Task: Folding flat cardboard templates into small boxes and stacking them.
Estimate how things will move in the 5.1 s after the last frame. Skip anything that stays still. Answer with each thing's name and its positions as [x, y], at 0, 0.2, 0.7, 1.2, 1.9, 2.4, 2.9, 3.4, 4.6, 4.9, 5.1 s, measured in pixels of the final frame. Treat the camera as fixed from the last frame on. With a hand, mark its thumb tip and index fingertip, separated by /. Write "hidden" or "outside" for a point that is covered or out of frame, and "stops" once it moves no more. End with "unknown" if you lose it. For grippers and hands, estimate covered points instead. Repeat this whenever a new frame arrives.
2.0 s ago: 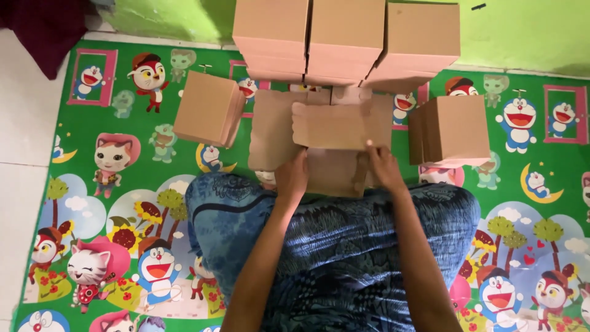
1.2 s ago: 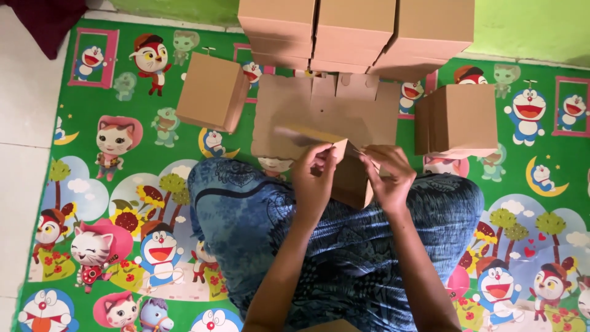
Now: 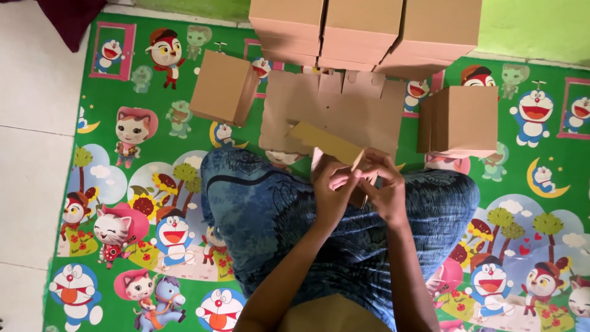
small brown cardboard box: [337, 164] [339, 158] [348, 160] [339, 132] [339, 144] [340, 144] [338, 144] [338, 148] [355, 137] [358, 127] [352, 121]
left hand: [357, 170]/[350, 166] [356, 168]/[349, 167] [330, 149]/[310, 118] [307, 163]/[308, 160] [356, 204]/[350, 194] [347, 191]/[344, 190] [350, 193]/[350, 186] [354, 197]/[347, 190] [338, 149]/[318, 142] [333, 159]/[324, 139] [321, 150]/[315, 131]
right hand: [353, 174]/[357, 172] [352, 173]/[363, 170] [365, 163]/[379, 150] [342, 179]/[349, 187] [360, 193]/[370, 185] [354, 191]/[364, 183] [354, 193]/[355, 190] [353, 195]/[353, 189] [375, 144]/[396, 126] [384, 153]/[385, 146] [373, 154]/[375, 157]

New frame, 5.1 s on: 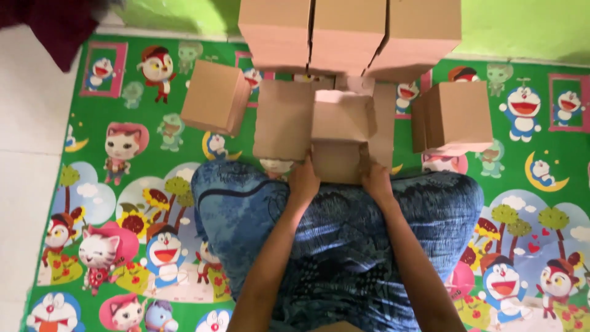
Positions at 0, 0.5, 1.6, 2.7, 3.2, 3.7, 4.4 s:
small brown cardboard box: [340, 140] [334, 144] [335, 139] [332, 156] [333, 157] [285, 130] [195, 94]
left hand: [311, 171]/[305, 153] [314, 146]/[291, 135] [317, 116]/[317, 89] [287, 168]/[287, 143] [308, 162]/[304, 160] [260, 149]/[249, 141] [187, 112]/[161, 121]
right hand: [364, 172]/[366, 174] [349, 158]/[366, 138] [360, 122]/[366, 87] [373, 177]/[364, 158] [352, 180]/[352, 170] [364, 177]/[364, 162] [380, 175]/[374, 163]

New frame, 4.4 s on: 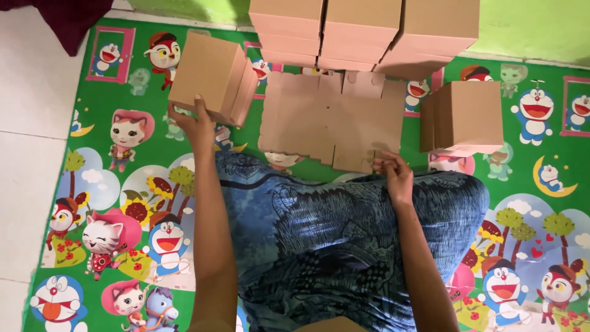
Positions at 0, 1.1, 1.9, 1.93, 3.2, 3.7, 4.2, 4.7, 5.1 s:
flat die-cut cardboard template: [332, 118] [337, 125] [337, 129] [336, 128] [320, 124] [316, 117] [321, 119] [324, 121] [327, 118]
left hand: [198, 91]/[171, 99] [284, 135]/[265, 124] [315, 162]/[292, 130] [315, 161]/[292, 129] [315, 164]/[293, 134] [316, 160]/[293, 131] stops
right hand: [387, 164]/[383, 151] [401, 156]/[406, 149] [404, 158]/[406, 149] [404, 158]/[406, 149] [368, 105]/[370, 92] [361, 180]/[362, 169] [362, 144]/[364, 128] [366, 101]/[365, 91] [348, 173]/[355, 160]

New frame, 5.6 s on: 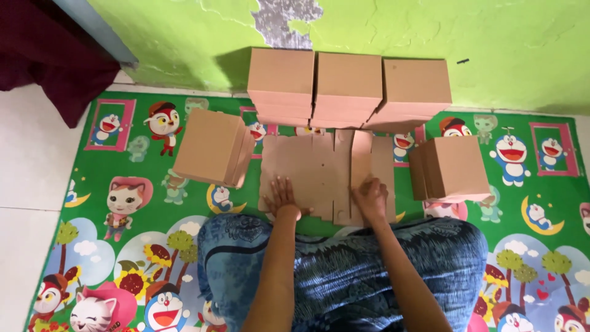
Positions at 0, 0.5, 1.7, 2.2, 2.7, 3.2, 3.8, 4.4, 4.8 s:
flat die-cut cardboard template: [322, 176] [320, 178] [297, 182] [308, 176] [306, 182] [324, 180] [320, 181] [321, 181] [323, 187]
left hand: [310, 209]/[287, 180] [309, 208]/[287, 181] [312, 203]/[289, 181] [304, 196]/[285, 179] [301, 203]/[288, 181] [317, 203]/[318, 197] [274, 197]/[249, 192] [293, 205]/[284, 187] [282, 175]/[282, 160]
right hand: [353, 190]/[369, 184] [329, 204]/[341, 178] [315, 155]/[308, 136] [318, 233]/[309, 205] [316, 249]/[301, 238] [333, 236]/[337, 223] [360, 226]/[359, 195] [359, 223]/[356, 183] [361, 229]/[356, 185]

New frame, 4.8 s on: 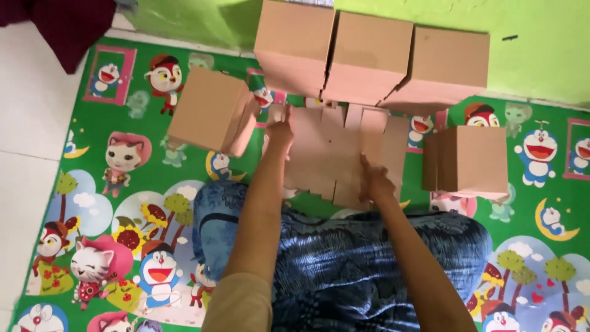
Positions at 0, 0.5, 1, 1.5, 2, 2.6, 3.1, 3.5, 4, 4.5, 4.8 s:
flat die-cut cardboard template: [327, 152] [327, 146] [330, 152] [349, 157] [346, 150] [349, 153] [345, 155] [348, 146] [325, 145] stops
left hand: [285, 133]/[287, 117] [285, 161]/[282, 141] [289, 171]/[276, 158] [336, 171]/[334, 156] [340, 181]/[345, 164] [351, 130]/[354, 112] [345, 215]/[340, 193] [338, 209]/[333, 201] [331, 203]/[333, 196] [335, 207]/[332, 183] [340, 199]/[344, 179]
right hand: [359, 200]/[363, 154] [363, 198]/[367, 150] [365, 203]/[370, 154] [359, 204]/[367, 156] [358, 198]/[350, 154] [360, 199]/[353, 158] [360, 196]/[350, 153] [352, 180]/[359, 156] [356, 194]/[377, 175] [394, 180]/[386, 181] [390, 181]/[383, 185]

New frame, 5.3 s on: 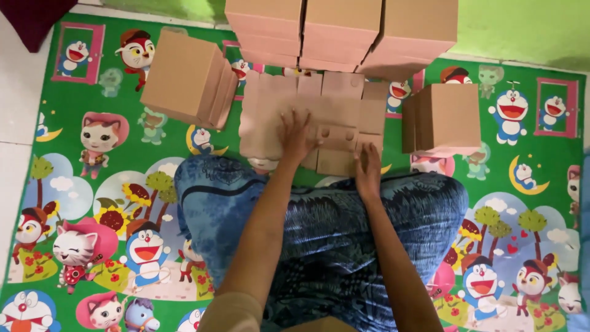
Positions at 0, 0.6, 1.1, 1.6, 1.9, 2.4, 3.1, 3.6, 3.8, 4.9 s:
flat die-cut cardboard template: [313, 115] [313, 116] [316, 114] [315, 112] [318, 111] [320, 114] [324, 113] [322, 118] [321, 118] [328, 117]
left hand: [320, 141]/[311, 112] [322, 142]/[307, 111] [308, 156]/[309, 115] [295, 145]/[315, 121] [308, 152]/[315, 121] [302, 142]/[306, 123] [288, 149]/[316, 121] [290, 159]/[313, 125] [287, 162]/[311, 126] [317, 126]/[316, 129]
right hand: [356, 157]/[365, 144] [336, 165]/[351, 144] [312, 167]/[319, 140] [317, 167]/[320, 140] [321, 169]/[324, 141] [322, 170]/[324, 142] [309, 164]/[309, 137] [311, 165]/[308, 144] [310, 164]/[307, 144] [280, 169]/[281, 150]

